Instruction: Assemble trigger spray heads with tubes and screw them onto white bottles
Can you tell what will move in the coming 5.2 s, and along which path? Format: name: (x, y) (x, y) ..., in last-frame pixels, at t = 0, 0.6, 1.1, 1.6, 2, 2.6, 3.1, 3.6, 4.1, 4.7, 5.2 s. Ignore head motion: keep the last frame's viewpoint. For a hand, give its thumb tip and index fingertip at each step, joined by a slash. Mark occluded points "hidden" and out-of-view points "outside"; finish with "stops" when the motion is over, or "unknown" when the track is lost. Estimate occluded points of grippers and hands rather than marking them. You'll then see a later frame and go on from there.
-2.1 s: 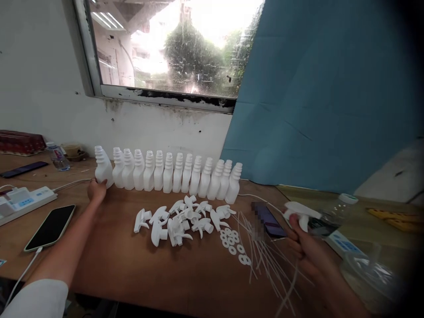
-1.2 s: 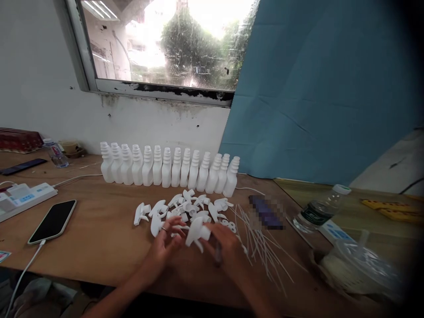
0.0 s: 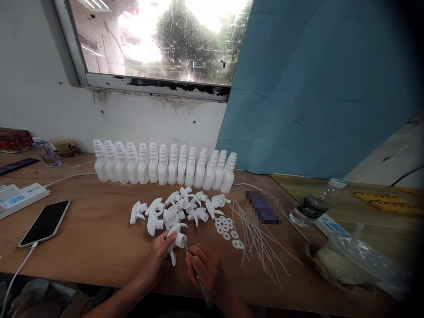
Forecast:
white trigger spray head: (176, 240) (175, 246) (176, 244) (177, 240) (174, 236) (177, 258) (171, 260) (171, 258) (184, 253) (189, 244) (186, 246)
thin metal pick tool: (201, 284) (217, 261) (213, 264) (224, 265) (221, 253) (265, 241) (270, 239) (275, 237) (281, 235) stops
white ring washer: hidden (180, 244) (181, 242) (185, 241) (185, 248) (185, 248) (185, 248) (185, 248) (189, 245) (194, 242) (186, 248)
left hand: (177, 231)/(177, 243) (176, 231)/(177, 248) (178, 231)/(177, 252) (174, 229)/(177, 243) (177, 238)/(178, 233) (168, 260)/(183, 250) (169, 293)/(178, 252) (167, 269)/(180, 256) (185, 261)/(191, 248) (185, 251)/(190, 232) (185, 252)/(191, 237)
right hand: (191, 258)/(185, 267) (202, 248)/(200, 259) (198, 251)/(191, 252) (208, 242)/(196, 241) (206, 241)/(208, 246) (247, 228)/(250, 230) (281, 230)/(279, 231) (271, 225)/(273, 224) (196, 249)/(186, 238) (202, 245)/(193, 241) (197, 255)/(186, 246)

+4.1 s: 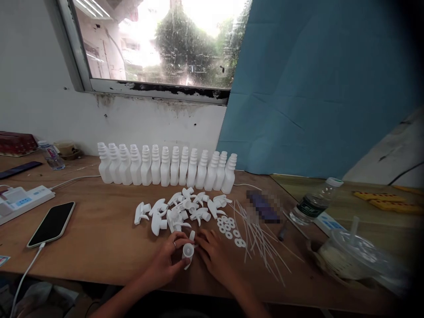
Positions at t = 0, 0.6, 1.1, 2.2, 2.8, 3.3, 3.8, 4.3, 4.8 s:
white trigger spray head: (188, 251) (193, 243) (190, 244) (197, 245) (199, 246) (197, 246) (197, 245) stops
thin white dip tube: hidden hidden hidden hidden hidden (252, 215) (238, 192) (209, 204) (207, 201)
left hand: (190, 259)/(195, 246) (189, 249)/(194, 231) (189, 250)/(194, 235) (189, 251)/(195, 241) (190, 252)/(196, 247) (189, 251)/(195, 246) (188, 250)/(191, 239) (189, 252)/(193, 235) (189, 252)/(194, 236)
right hand: (199, 247)/(190, 237) (206, 243)/(197, 239) (201, 252)/(190, 244) (252, 223)/(248, 222) (251, 218)/(247, 218) (249, 208)/(247, 211) (235, 199)/(233, 200) (207, 204)/(206, 221) (204, 205)/(203, 222)

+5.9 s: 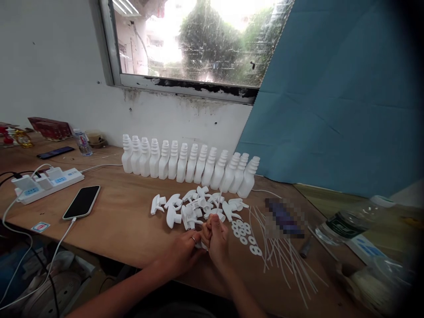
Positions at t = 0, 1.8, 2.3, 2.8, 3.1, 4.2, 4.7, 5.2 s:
thin white dip tube: (217, 208) (220, 202) (218, 204) (216, 203) (210, 204) (216, 202) (218, 203) (220, 201)

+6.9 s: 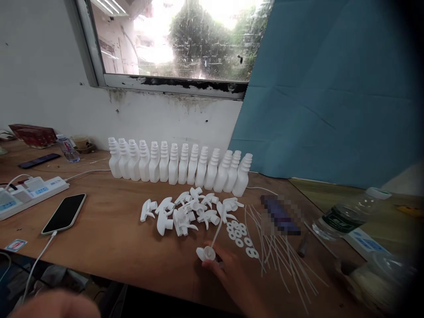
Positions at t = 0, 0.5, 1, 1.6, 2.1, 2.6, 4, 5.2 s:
white plastic bottle: (115, 161) (115, 161) (115, 158) (131, 202) (144, 210) (158, 222) (207, 251) (200, 251)
white trigger spray head: (207, 254) (212, 255) (215, 254) (288, 245) (297, 246) (292, 235) (210, 208) (206, 213)
thin white dip tube: (217, 231) (220, 229) (207, 225) (245, 221) (248, 224) (238, 225) hidden hidden
right hand: (204, 258)/(202, 245) (211, 264)/(215, 259) (216, 262)/(219, 252) (295, 246)/(294, 237) (305, 249)/(302, 239) (299, 236)/(294, 222) (217, 218)/(206, 211) (208, 229)/(204, 211)

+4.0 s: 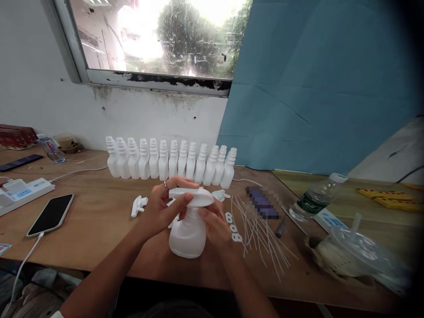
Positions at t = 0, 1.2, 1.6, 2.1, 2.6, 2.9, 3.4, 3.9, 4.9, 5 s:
white plastic bottle: (188, 233) (179, 233) (180, 235) (178, 238) (180, 236) (181, 236) (183, 248) (102, 163) (100, 159) (100, 159)
white trigger spray head: (192, 197) (185, 200) (185, 200) (184, 200) (184, 199) (186, 199) (187, 214) (86, 130) (91, 133) (91, 133)
left hand: (191, 196)/(197, 190) (191, 199)/(195, 192) (189, 199)/(195, 194) (152, 202)/(158, 175) (142, 211)/(103, 185) (167, 230)/(165, 200) (185, 259)/(189, 236) (113, 172)/(107, 165) unknown
right hand: (198, 206)/(190, 200) (189, 214)/(187, 200) (187, 215)/(182, 196) (186, 214)/(185, 206) (181, 223)/(168, 197) (178, 219)/(177, 209) (164, 233)/(171, 221) (189, 232)/(192, 202) (198, 243)/(194, 235) (200, 242)/(196, 236)

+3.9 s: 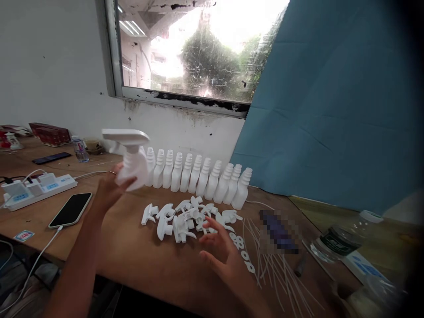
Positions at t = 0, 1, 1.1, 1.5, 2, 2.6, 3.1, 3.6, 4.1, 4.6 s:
white plastic bottle: (133, 170) (124, 163) stops
white trigger spray head: (149, 213) (149, 213) (149, 213) (153, 211) (138, 193) (191, 260) (197, 259) (193, 261) (196, 258) (197, 258)
white ring washer: hidden (251, 265) (251, 265) (251, 265) (250, 259) (251, 266) (227, 262) (197, 257) stops
white ring washer: hidden hidden hidden hidden hidden (246, 260) (239, 228) stops
right hand: (202, 249)/(206, 218) (207, 263)/(203, 254) (210, 263)/(205, 256) (246, 261)/(242, 253) (246, 257)/(244, 253) (253, 265)/(253, 266) (264, 257)/(265, 260) (204, 268)/(194, 262) (200, 270)/(192, 256) (200, 271)/(194, 255)

